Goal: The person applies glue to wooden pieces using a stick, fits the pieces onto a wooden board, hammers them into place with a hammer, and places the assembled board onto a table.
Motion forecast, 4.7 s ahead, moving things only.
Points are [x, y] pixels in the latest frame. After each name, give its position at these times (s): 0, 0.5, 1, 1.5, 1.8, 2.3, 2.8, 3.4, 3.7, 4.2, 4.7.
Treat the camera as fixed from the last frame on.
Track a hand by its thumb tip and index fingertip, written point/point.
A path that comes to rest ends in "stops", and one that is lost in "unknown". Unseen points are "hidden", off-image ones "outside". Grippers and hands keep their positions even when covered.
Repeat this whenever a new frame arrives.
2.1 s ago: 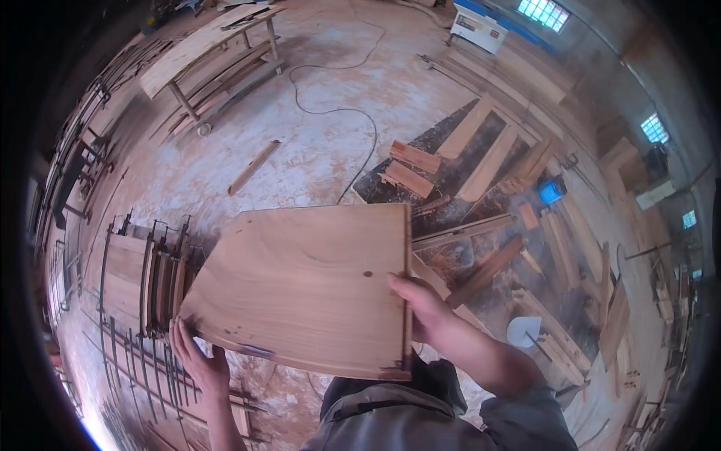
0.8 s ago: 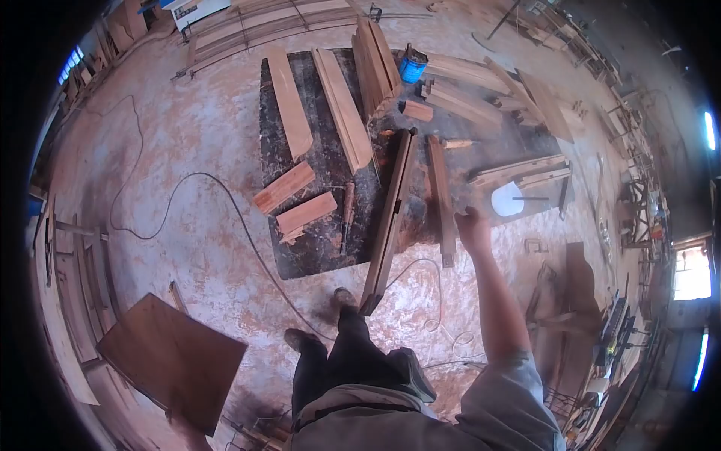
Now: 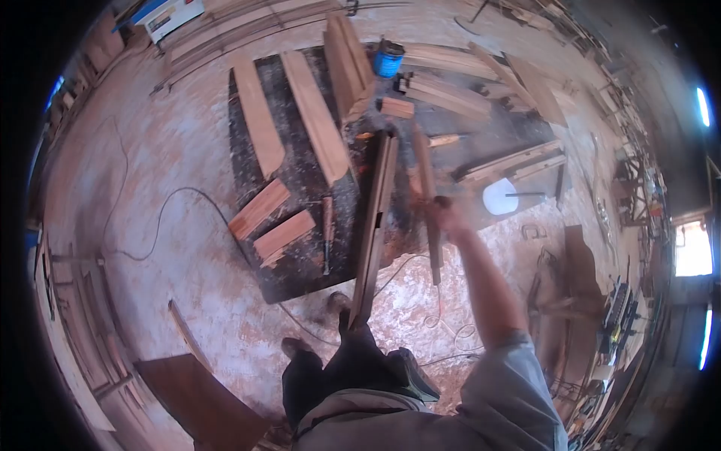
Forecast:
wide wooden panel: [203, 404] [153, 388] [142, 372] [143, 356] [149, 350] [155, 351] stops
short tapered wooden batten: [427, 201] [292, 232] [138, 274] [137, 291] [154, 306] [152, 320] stops
left hand: [204, 438]/[200, 438] [167, 421]/[168, 421] [153, 400]/[155, 399] [155, 386]/[155, 386] [161, 379]/[160, 378] [168, 375]/[165, 372] stops
right hand: [425, 201]/[424, 202] [252, 204]/[258, 173] [128, 282]/[135, 271] [136, 305]/[139, 301] [153, 320]/[155, 316] [153, 334]/[154, 330] stops

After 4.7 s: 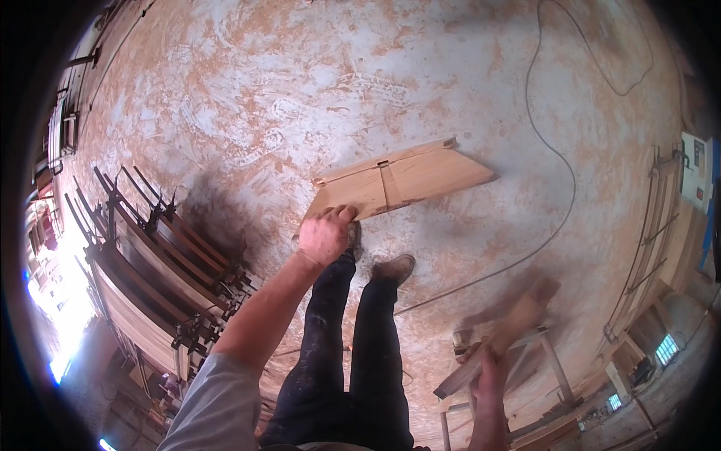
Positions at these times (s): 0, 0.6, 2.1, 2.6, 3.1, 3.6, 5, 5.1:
short tapered wooden batten: [501, 338] [497, 329] [431, 155] [423, 157] [446, 157] [496, 238] [374, 289] [410, 315]
left hand: [343, 221]/[352, 212] [336, 213]/[346, 204] [338, 216]/[347, 207] [336, 215]/[344, 205] [339, 214]/[344, 205] [360, 230]/[349, 194] [442, 372]/[411, 372] [468, 377]/[435, 379]
right hand: [482, 348]/[481, 342] [479, 340]/[478, 334] [419, 174]/[430, 169] [413, 174]/[425, 169] [432, 177]/[435, 176] [465, 262]/[461, 253] unknown

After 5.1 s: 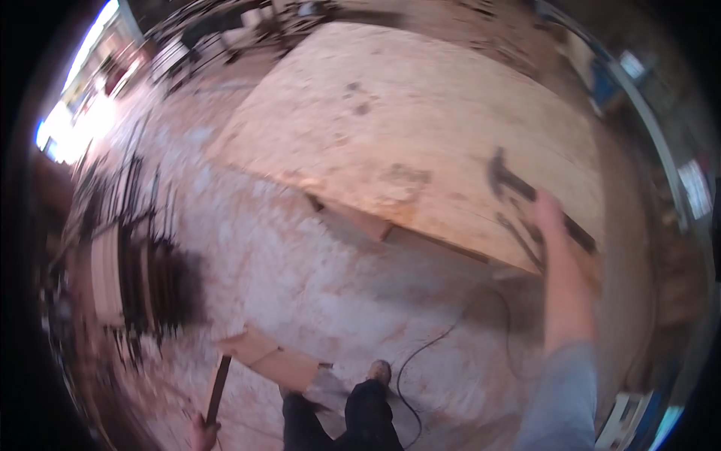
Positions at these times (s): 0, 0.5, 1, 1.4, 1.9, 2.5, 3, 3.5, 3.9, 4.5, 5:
short tapered wooden batten: [215, 397] [166, 337] [172, 293] [206, 348] [212, 353] [215, 359] [210, 368] [212, 366] [213, 361] [242, 363] [249, 367]
claw hammer: [539, 201] [565, 261] outside outside outside [241, 443] [255, 412] [255, 412] [255, 410] [258, 412] [216, 418]
left hand: [216, 425]/[209, 418] [186, 366]/[182, 360] [190, 328]/[194, 317] [224, 371]/[228, 363] [230, 374]/[235, 367] [233, 378]/[239, 377] [235, 380]/[240, 373] [237, 378]/[241, 371] [236, 377]/[242, 372] [252, 372]/[259, 360] [241, 364]/[256, 352]
right hand: [538, 200]/[538, 196] [554, 230]/[568, 219] outside outside outside [236, 436]/[237, 440] [255, 403]/[255, 407] [254, 403]/[256, 405] [254, 401]/[256, 404] [254, 404]/[256, 408] [209, 423]/[222, 419]

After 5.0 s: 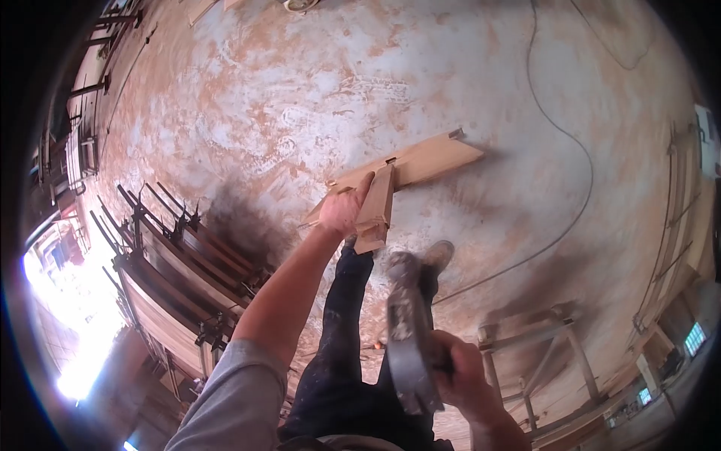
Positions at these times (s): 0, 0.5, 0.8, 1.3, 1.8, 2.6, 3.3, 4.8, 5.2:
wide wooden panel: [403, 170] [400, 174] [400, 173] [386, 179] [387, 177] [397, 174] [402, 169] [390, 167] [390, 167]
short tapered wooden batten: [377, 205] [381, 180] [381, 176] [378, 177] [375, 171] [376, 169] [387, 171] [397, 188] [397, 188]
claw hammer: [415, 344] [393, 292] [401, 260] [442, 295] [415, 252] [407, 244] [409, 265] outside outside
left hand: [363, 213]/[366, 171] [367, 203]/[372, 176] [367, 200]/[371, 175] [364, 200]/[368, 178] [363, 196]/[367, 174] [366, 196]/[368, 174] [367, 201]/[370, 174] [283, 253]/[293, 215] [360, 283]/[369, 247]
right hand: [413, 369]/[427, 334] [392, 318]/[408, 296] [398, 290]/[409, 275] [420, 292]/[424, 290] [412, 279]/[417, 271] [406, 274]/[414, 266] [410, 289]/[424, 286] outside outside

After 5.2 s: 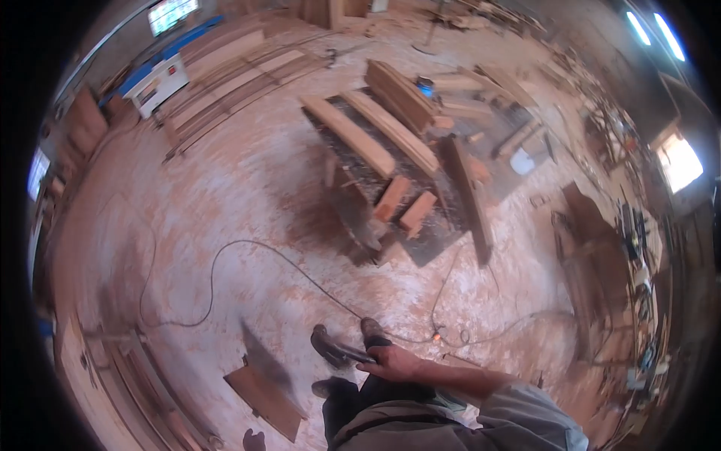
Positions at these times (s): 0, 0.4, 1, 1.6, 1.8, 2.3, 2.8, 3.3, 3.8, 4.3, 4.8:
claw hammer: [351, 354] [485, 214] [496, 223] [424, 278] [363, 318] [280, 403] [278, 415] [277, 417] [279, 418] [263, 413] [250, 420]
long grooved wooden rail: [469, 197] [469, 197] [469, 203] [393, 214] [266, 307] [240, 421] [243, 411] [240, 409] [244, 401] stops
left hand: [261, 432]/[252, 429] [318, 326]/[308, 310] [410, 259]/[403, 249] [378, 249]/[373, 250] [263, 341]/[260, 335] [243, 429]/[249, 431] [244, 421]/[251, 422] [256, 423]/[252, 430] [265, 420]/[258, 426] stops
right hand: [361, 369]/[371, 362] [478, 232]/[487, 234] [486, 217]/[492, 219] [406, 296]/[404, 285] [357, 335]/[356, 326] [272, 405]/[279, 404] [265, 411]/[272, 413] [264, 412]/[270, 415] [266, 412]/[273, 414] [266, 418]/[268, 412] [257, 422]/[259, 414]

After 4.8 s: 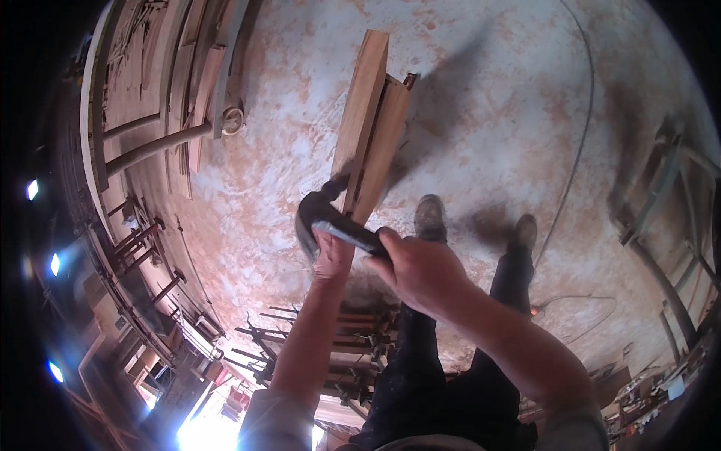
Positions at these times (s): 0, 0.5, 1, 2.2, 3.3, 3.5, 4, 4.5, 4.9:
wide wooden panel: [381, 149] [381, 149] [381, 149] [364, 135] [366, 134] [369, 130] [353, 182] [370, 164] [373, 166]
claw hammer: [355, 235] [362, 225] [351, 222] [497, 199] [322, 58] [305, 58] [330, 75] [323, 131] [330, 178]
long grooved wooden rail: [356, 141] [356, 142] [355, 138] [306, 137] [303, 155] [302, 155] [306, 169] [321, 177] [324, 180]
left hand: [348, 216]/[332, 208] [351, 216]/[332, 208] [349, 214]/[328, 207] [318, 118]/[291, 98] [311, 115]/[297, 105] [309, 114]/[295, 104] [324, 119]/[297, 105] [322, 206]/[306, 206] [324, 207]/[309, 206]
right hand: [372, 265]/[391, 245] [385, 252]/[404, 241] [373, 255]/[400, 242] [490, 197]/[487, 210] [354, 70]/[374, 59] [338, 67]/[361, 54] [350, 85]/[380, 73] [338, 157]/[364, 139] [337, 205]/[362, 181]

